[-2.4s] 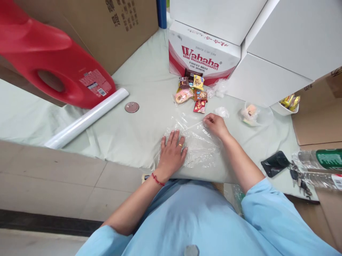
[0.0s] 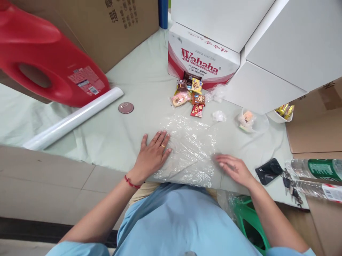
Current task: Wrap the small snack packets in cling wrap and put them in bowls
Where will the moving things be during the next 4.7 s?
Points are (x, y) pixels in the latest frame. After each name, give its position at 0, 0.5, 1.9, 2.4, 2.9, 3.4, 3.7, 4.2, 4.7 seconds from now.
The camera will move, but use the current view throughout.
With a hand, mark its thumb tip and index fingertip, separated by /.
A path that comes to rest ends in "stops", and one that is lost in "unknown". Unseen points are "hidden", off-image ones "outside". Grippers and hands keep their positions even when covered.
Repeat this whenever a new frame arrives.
pink snack packet: (181, 98) (179, 100) (184, 147) (185, 148) (182, 148) (182, 148) hidden hidden hidden
red snack packet: (197, 110) (197, 110) (197, 110) (197, 110) (195, 109) (190, 131) (186, 148) (182, 148) (183, 146)
right hand: (220, 164)/(214, 162) (184, 102)/(178, 97) (186, 151)/(180, 145) (200, 154)/(194, 149) (197, 114)/(197, 107) unknown

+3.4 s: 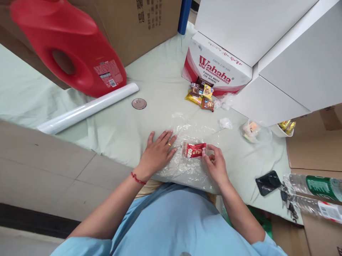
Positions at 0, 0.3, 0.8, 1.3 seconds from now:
red snack packet: (199, 134) (194, 151) (190, 150) (190, 149)

